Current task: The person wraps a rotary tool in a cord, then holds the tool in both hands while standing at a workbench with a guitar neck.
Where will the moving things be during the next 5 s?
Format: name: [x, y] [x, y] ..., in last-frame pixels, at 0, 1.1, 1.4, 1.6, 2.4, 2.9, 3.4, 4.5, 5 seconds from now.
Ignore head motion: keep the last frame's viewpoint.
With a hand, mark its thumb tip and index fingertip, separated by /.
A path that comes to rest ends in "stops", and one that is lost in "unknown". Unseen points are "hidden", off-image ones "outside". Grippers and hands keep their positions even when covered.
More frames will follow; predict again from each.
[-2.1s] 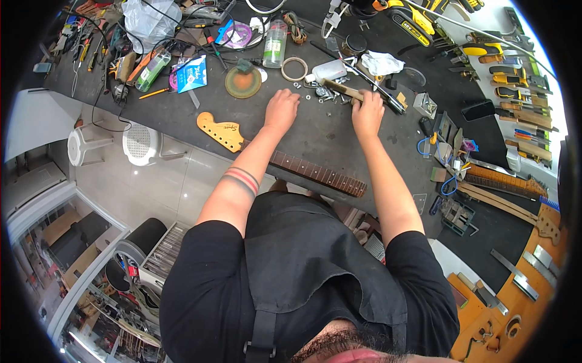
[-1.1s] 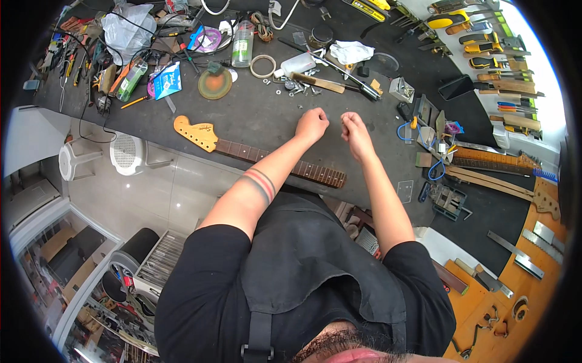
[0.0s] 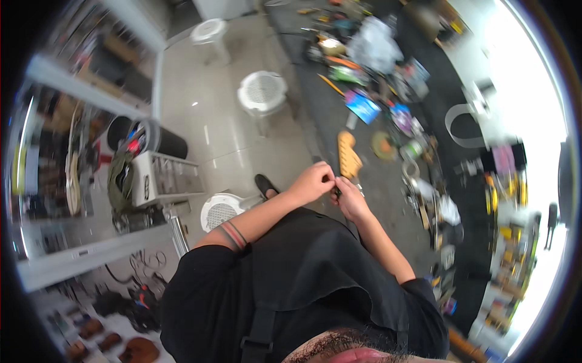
blue paper packet: [364, 108] [364, 108] [364, 108] [364, 108] [362, 111] [336, 93] [319, 83] [297, 64] [206, 100]
purple packet with blue tape: [351, 96] [351, 96] [351, 96] [351, 96] [351, 96] [351, 96] [358, 111] [304, 91] hidden
yellow pencil: [332, 85] [332, 85] [332, 85] [332, 85] [332, 85] [332, 85] [332, 85] [325, 90] [316, 91]
left hand: [333, 182]/[329, 181] [170, 164]/[172, 166] [169, 146]/[171, 148] [172, 140]/[173, 149] [295, 110]/[303, 104] [322, 108]/[323, 107] [301, 102]/[305, 100] [284, 93]/[284, 85] [214, 125]/[212, 127]
right hand: [338, 178]/[334, 184] [145, 127]/[146, 129] [202, 133]/[204, 132] [239, 111]/[246, 114] [363, 122]/[378, 127] [352, 117]/[362, 112] [363, 118]/[370, 116] [329, 104]/[332, 98] [317, 97]/[321, 98]

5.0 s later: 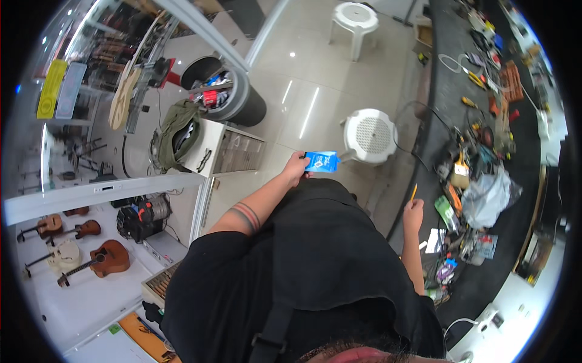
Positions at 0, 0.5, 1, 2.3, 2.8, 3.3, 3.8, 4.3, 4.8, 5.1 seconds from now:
blue paper packet: [321, 162] [211, 85] [223, 82] stops
yellow pencil: [414, 193] [345, 165] [334, 181] [196, 303] [189, 302] [186, 300] hidden hidden hidden hidden
left hand: [307, 156]/[304, 152] [220, 100]/[214, 99] [328, 168]/[334, 167] [262, 326]/[262, 325] [244, 328]/[246, 326] [239, 329]/[241, 327] [238, 331]/[239, 330] [294, 325]/[297, 324] [441, 219]/[443, 217] [446, 190]/[453, 183]
right hand: [410, 200]/[413, 202] [348, 174]/[348, 174] [335, 185]/[331, 182] [196, 300]/[199, 301] [187, 298]/[191, 300] [185, 298]/[187, 297] [191, 293]/[192, 293] [248, 295]/[252, 292] [302, 304]/[307, 300] [298, 305]/[302, 302]

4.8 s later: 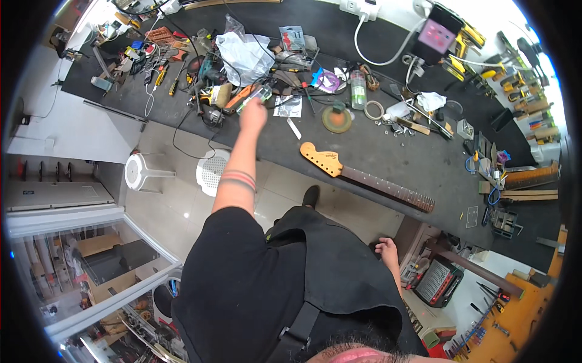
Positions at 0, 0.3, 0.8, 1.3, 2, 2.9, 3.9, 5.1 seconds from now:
orange and grey corded rotary tool: [240, 98] [248, 91] [243, 84] [193, 89] [88, 344] hidden [138, 209] [305, 233]
left hand: [260, 107]/[260, 103] [243, 100]/[238, 93] [242, 97]/[234, 88] [189, 92]/[189, 80] [90, 361]/[64, 336] [82, 331]/[79, 327] [134, 216]/[147, 200] [288, 249]/[294, 207]
right hand: [382, 245]/[379, 238] [382, 251]/[380, 246] [378, 236]/[376, 230] [335, 193]/[333, 190] [255, 126]/[253, 117] [280, 150]/[274, 145] outside [391, 263]/[390, 259]

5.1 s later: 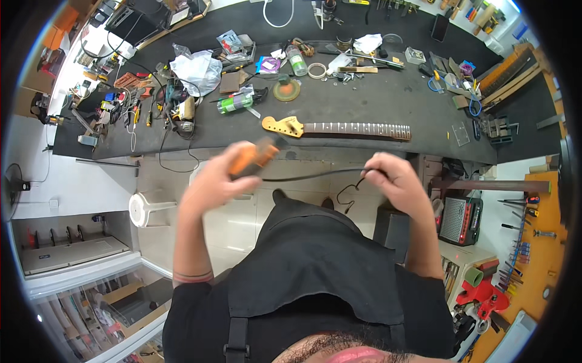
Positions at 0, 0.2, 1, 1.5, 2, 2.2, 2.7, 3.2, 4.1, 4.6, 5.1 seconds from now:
orange and grey corded rotary tool: [254, 159] [325, 194] [280, 164] [285, 165] [289, 151] [291, 198] [291, 189] [322, 157] [335, 180] [363, 183] [360, 169]
left hand: [243, 179]/[241, 143] [310, 218]/[318, 181] [300, 168]/[288, 146] [305, 175]/[291, 146] [303, 165]/[289, 138] [274, 181]/[287, 158] [254, 156]/[282, 145] [270, 151]/[301, 138] [305, 142]/[341, 155] [324, 135]/[365, 154] [332, 128]/[365, 148]
right hand: [363, 173]/[362, 172] [378, 135]/[375, 139] [339, 184]/[332, 180] [334, 166]/[332, 167] [324, 205]/[319, 207] [339, 173]/[338, 178] [346, 172]/[344, 172] [342, 209]/[338, 207] [415, 176]/[411, 164] [406, 201]/[413, 162] [441, 156]/[436, 150]

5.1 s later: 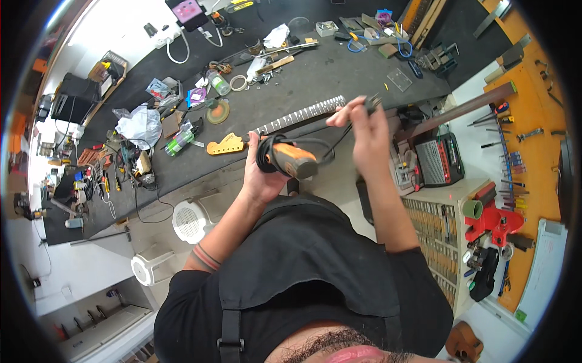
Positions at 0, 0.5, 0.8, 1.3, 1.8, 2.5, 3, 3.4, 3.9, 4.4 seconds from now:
orange and grey corded rotary tool: [286, 157] [309, 132] [303, 115] [305, 101] [288, 71] outside outside outside outside outside
left hand: [246, 133]/[282, 136] [281, 105]/[312, 118] [279, 94]/[306, 106] [282, 82]/[302, 94] [286, 66]/[304, 73] outside outside outside outside outside
right hand: [348, 108]/[342, 105] [340, 92]/[328, 109] [341, 121]/[349, 105] [306, 111]/[317, 85] [300, 64]/[295, 56] outside outside outside outside outside

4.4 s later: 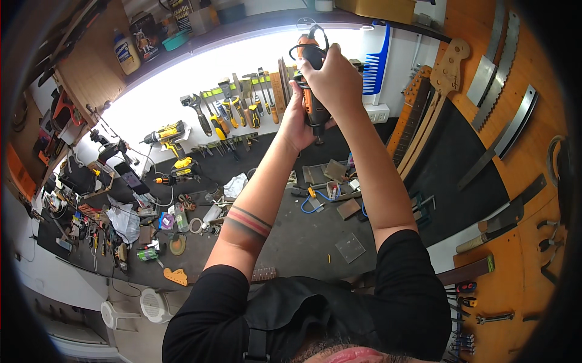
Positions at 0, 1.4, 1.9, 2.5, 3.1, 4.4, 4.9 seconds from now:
black corded power tool: [121, 264] [121, 264] [121, 264] [121, 264] [121, 264] [114, 277] [98, 291]
left hand: [290, 80]/[326, 79] [246, 248]/[243, 242] [224, 280]/[218, 273] [158, 317]/[158, 314] [132, 304]/[133, 302] [119, 280]/[124, 282] [103, 293]/[109, 290]
right hand: [302, 62]/[328, 59] [351, 70]/[365, 53] [258, 228]/[255, 218] [169, 301]/[171, 302] [136, 275]/[135, 268] [122, 287]/[126, 281] [132, 271]/[127, 267]

